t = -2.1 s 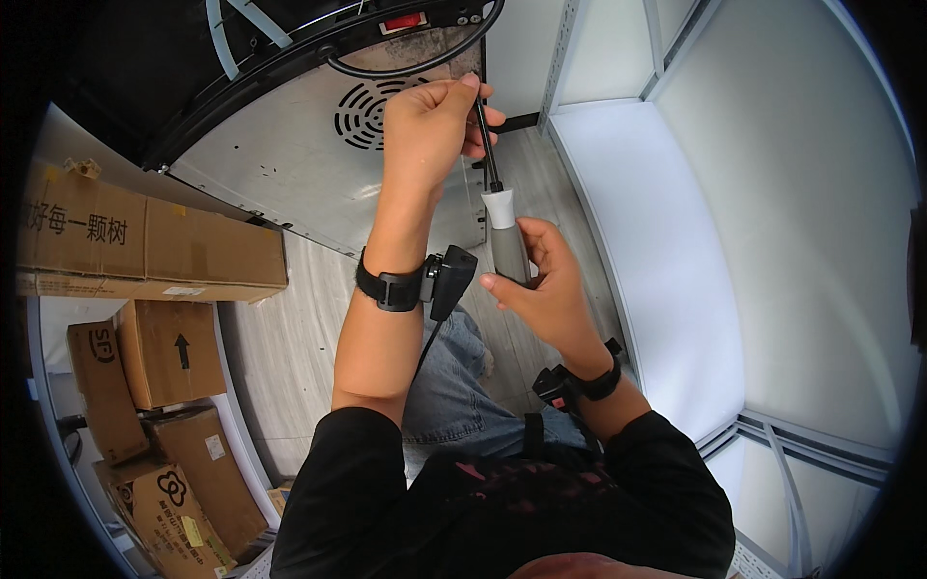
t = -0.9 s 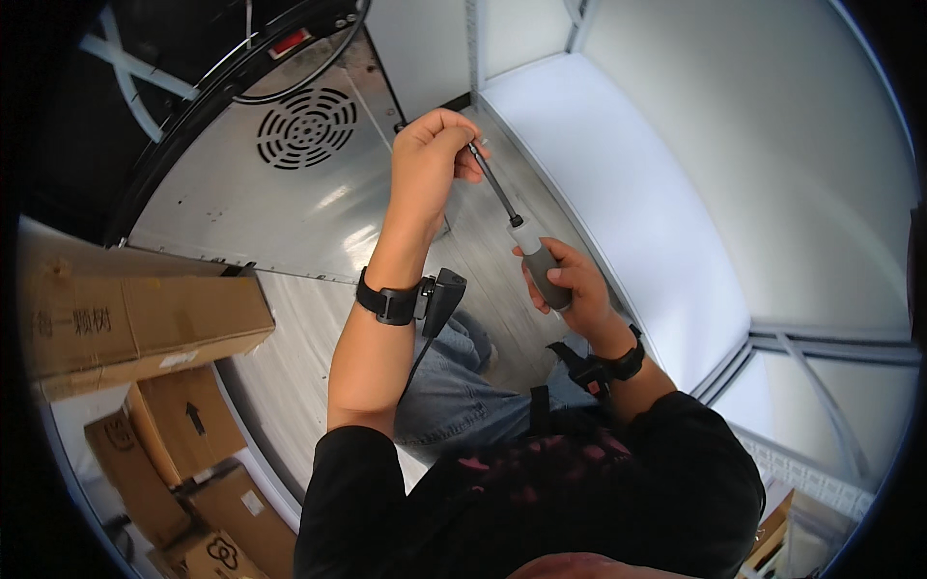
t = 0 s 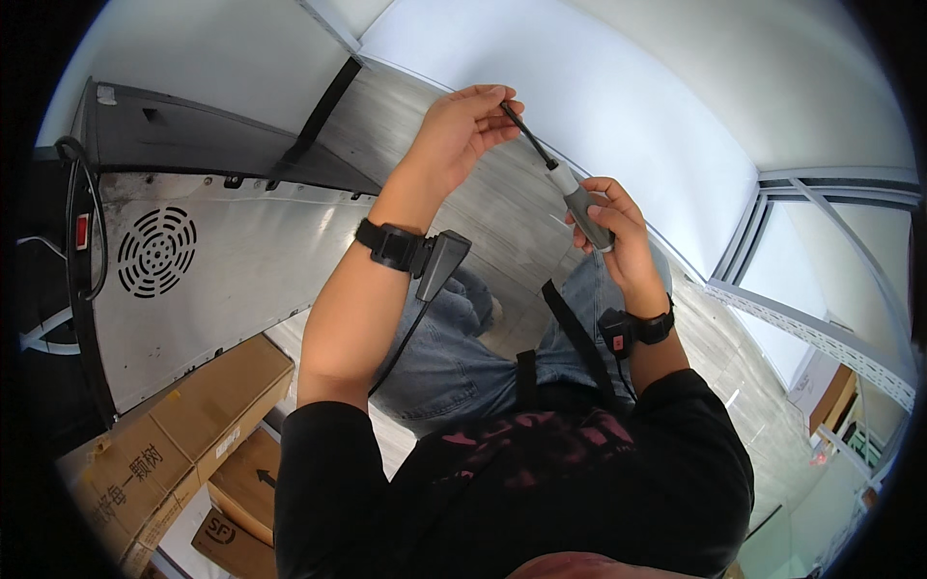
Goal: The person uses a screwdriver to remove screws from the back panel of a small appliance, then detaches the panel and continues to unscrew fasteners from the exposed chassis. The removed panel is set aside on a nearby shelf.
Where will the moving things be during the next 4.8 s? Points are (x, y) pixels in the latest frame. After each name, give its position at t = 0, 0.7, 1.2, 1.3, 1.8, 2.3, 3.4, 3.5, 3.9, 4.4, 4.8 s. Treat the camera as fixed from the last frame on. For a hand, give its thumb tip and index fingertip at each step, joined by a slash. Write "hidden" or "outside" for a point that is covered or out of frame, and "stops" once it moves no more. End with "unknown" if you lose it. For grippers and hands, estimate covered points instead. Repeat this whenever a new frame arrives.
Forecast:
gray and white screwdriver: (563, 177) (496, 227) (405, 254) (385, 254) (318, 248) (309, 239) (316, 230) (319, 226) (317, 230) (333, 219) (335, 217)
small dark screw: hidden hidden hidden hidden (226, 167) (226, 167) (226, 160) (232, 151) (233, 149) (246, 130) (250, 131)
left hand: (500, 91)/(511, 97) (441, 162)/(446, 163) (326, 210)/(331, 198) (306, 211)/(312, 196) (231, 186)/(245, 162) (230, 182)/(247, 160) (245, 169)/(250, 154) (245, 169)/(251, 155) (242, 164)/(258, 167) (258, 159)/(271, 167) (256, 160)/(269, 162)
right hand: (594, 210)/(579, 186) (511, 251)/(508, 231) (433, 284)/(423, 262) (417, 282)/(406, 263) (359, 282)/(341, 242) (354, 256)/(330, 237) (339, 260)/(323, 236) (348, 260)/(335, 229) (339, 280)/(332, 234) (364, 278)/(359, 229) (373, 274)/(362, 224)

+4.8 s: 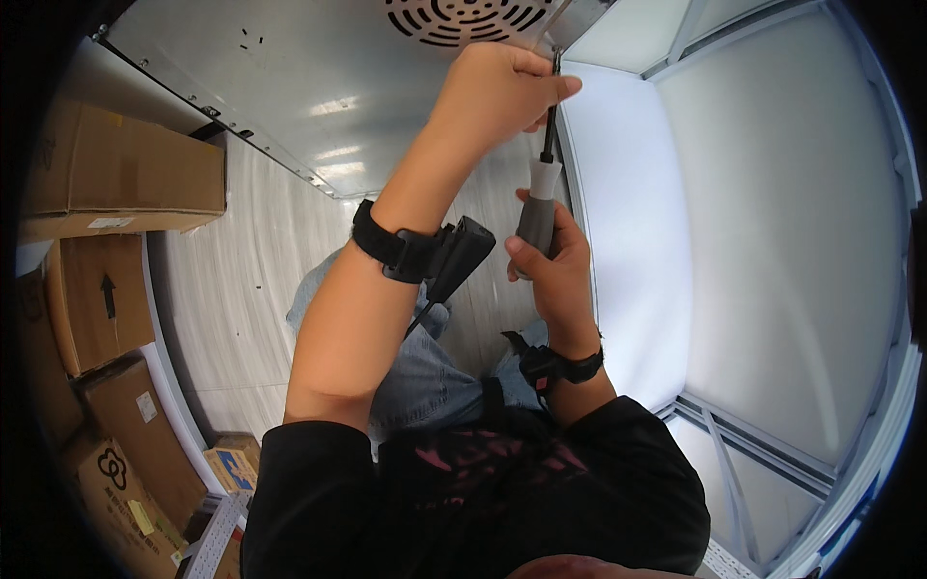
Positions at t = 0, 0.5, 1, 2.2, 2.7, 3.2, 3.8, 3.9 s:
gray and white screwdriver: (545, 178) (540, 179) (585, 180) (560, 182) (562, 183) (545, 184) (573, 236) (586, 246)
small dark screw: (558, 51) (554, 52) (560, 52) (554, 48) (555, 48) (563, 82) (572, 124) (586, 140)
left hand: (569, 82)/(561, 90) (569, 75)/(563, 81) (578, 62)/(567, 78) (581, 72)/(566, 76) (578, 67)/(562, 77) (559, 50)/(557, 71) (585, 105)/(587, 115) (593, 123)/(595, 132)
right hand: (510, 241)/(522, 196) (521, 240)/(526, 195) (635, 247)/(594, 185) (572, 227)/(548, 184) (577, 229)/(552, 187) (563, 223)/(544, 188) (600, 267)/(576, 232) (611, 276)/(589, 245)

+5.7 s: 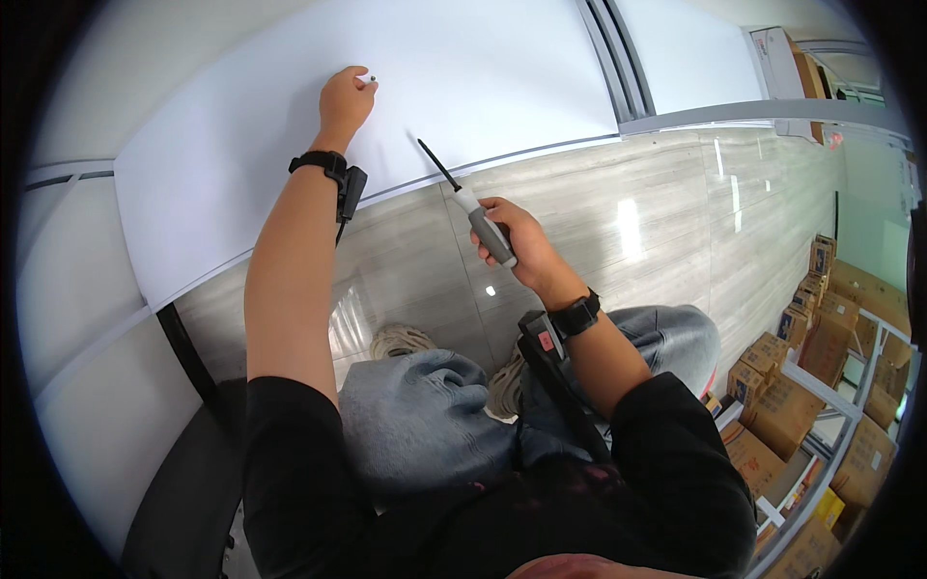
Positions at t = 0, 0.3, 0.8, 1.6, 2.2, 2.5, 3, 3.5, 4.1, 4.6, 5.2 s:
gray and white screwdriver: (466, 200) (436, 202) (423, 228) (317, 349) (319, 342) (325, 344) (328, 353) (332, 340) (336, 347) (341, 351) (342, 353)
small dark screw: hidden hidden hidden (217, 378) (217, 378) (216, 366) (218, 376) (215, 352) (221, 345) (225, 361) (224, 366)
left hand: (373, 84)/(367, 75) (334, 123)/(340, 122) (266, 251)/(277, 224) (225, 370)/(219, 340) (222, 363)/(219, 336) (234, 359)/(231, 351) (240, 353)/(226, 353) (236, 345)/(229, 348) (238, 345)/(233, 348) (242, 360)/(240, 359) (237, 371)/(235, 361)
right hand: (495, 211)/(477, 206) (470, 210)/(448, 206) (487, 235)/(421, 225) (370, 351)/(334, 347) (374, 340)/(333, 335) (388, 367)/(337, 329) (376, 351)/(346, 348) (388, 365)/(353, 333) (390, 367)/(354, 343) (396, 370)/(359, 342) (393, 359)/(363, 342)

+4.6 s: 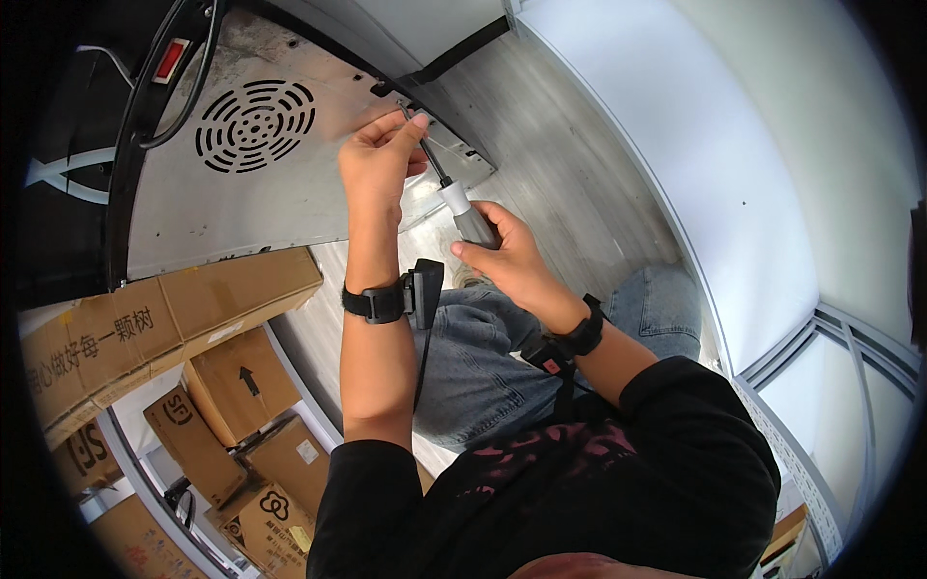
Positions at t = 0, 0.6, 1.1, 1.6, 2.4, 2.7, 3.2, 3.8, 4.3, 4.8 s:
gray and white screwdriver: (453, 197) (454, 198) (452, 196) (456, 198) (462, 210) (525, 212) (657, 243) (691, 288) (681, 288) (684, 217)
small dark screw: (401, 104) (398, 105) (398, 104) (397, 105) (397, 127) (444, 152) (694, 180) (734, 199) (748, 206) (766, 247)
left hand: (416, 118)/(410, 117) (408, 116)/(410, 113) (412, 118)/(411, 114) (407, 117)/(414, 112) (403, 112)/(410, 113) (461, 121)/(470, 114) (650, 136)/(656, 136) (729, 199)/(728, 197) (730, 192)/(732, 189) (694, 156)/(696, 169)
right hand: (456, 247)/(460, 210) (466, 240)/(464, 213) (470, 241)/(464, 210) (462, 251)/(472, 213) (489, 252)/(469, 229) (555, 243)/(532, 218) (671, 279)/(655, 257) (683, 310)/(680, 295) (673, 310)/(671, 295) (682, 247)/(676, 229)

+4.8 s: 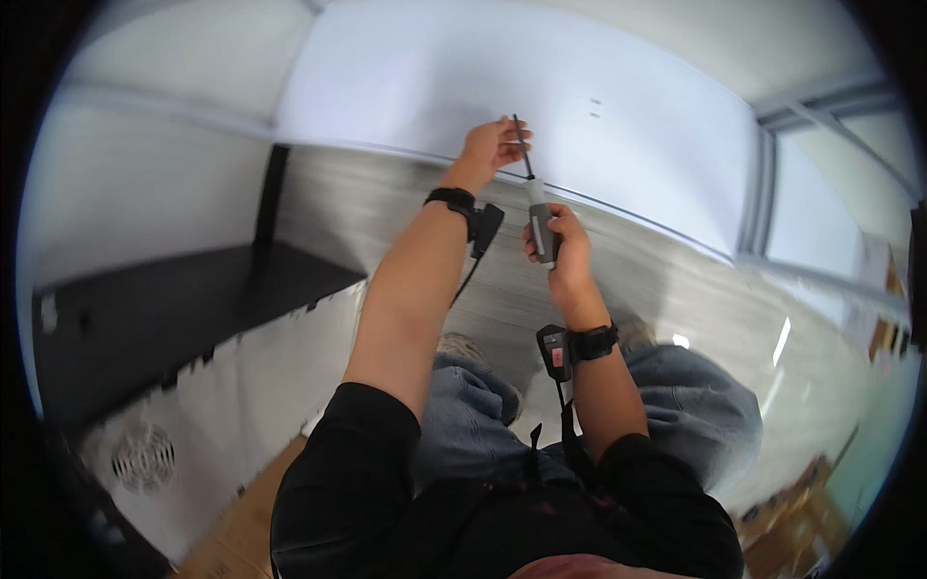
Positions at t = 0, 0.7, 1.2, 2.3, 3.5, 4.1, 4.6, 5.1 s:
gray and white screwdriver: (536, 191) (374, 326) (331, 350) (329, 335) (338, 335) stops
left hand: (509, 119)/(525, 127) (292, 278)/(309, 257) (263, 302)/(274, 272) (258, 298)/(271, 273) (265, 292)/(276, 278) stops
right hand: (557, 222)/(541, 209) (418, 336)/(396, 321) (374, 364)/(353, 344) (365, 364)/(346, 340) (363, 369)/(356, 340) (364, 368)/(358, 334) (368, 364)/(356, 328) (374, 355)/(357, 328)

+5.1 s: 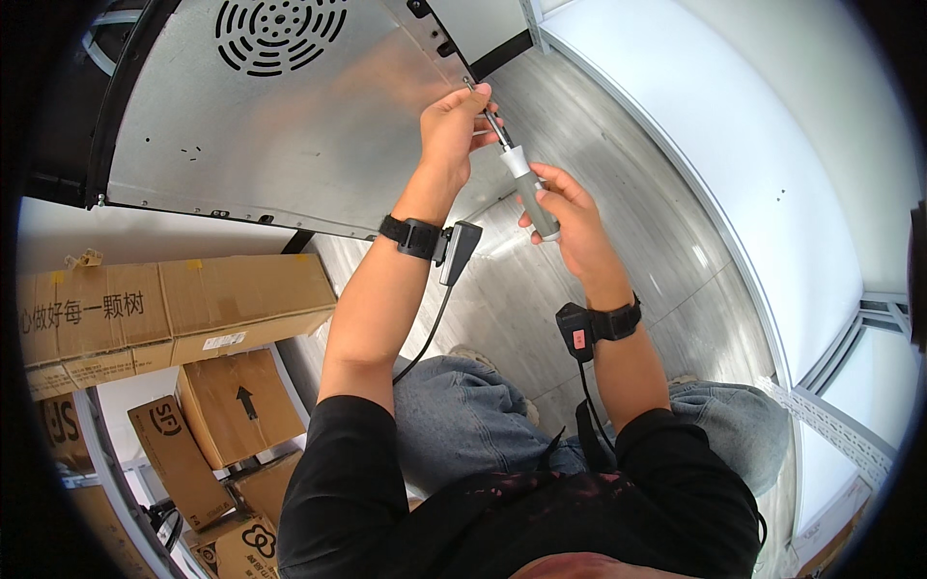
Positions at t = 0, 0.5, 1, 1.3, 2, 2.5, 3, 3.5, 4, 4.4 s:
gray and white screwdriver: (514, 161) (517, 162) (516, 167) (548, 176) (720, 240) (731, 285) (728, 272) (626, 210) (597, 184) (600, 187)
small dark screw: (466, 80) (467, 80) (464, 82) (519, 94) (765, 160) (851, 217) (841, 238) stops
left hand: (484, 90)/(490, 92) (472, 86)/(489, 86) (467, 86)/(486, 87) (504, 89)/(519, 90) (713, 150)/(712, 151) (759, 198)/(758, 194) (748, 190)/(748, 187) (606, 134)/(618, 142) (562, 110)/(578, 112) (570, 110)/(586, 112)
right hand: (538, 193)/(528, 170) (536, 198)/(530, 173) (528, 204)/(529, 177) (566, 205)/(559, 185) (719, 250)/(715, 248) (728, 293)/(725, 290) (724, 280)/(721, 277) (625, 236)/(627, 221) (611, 213)/(609, 202) (615, 214)/(611, 203)

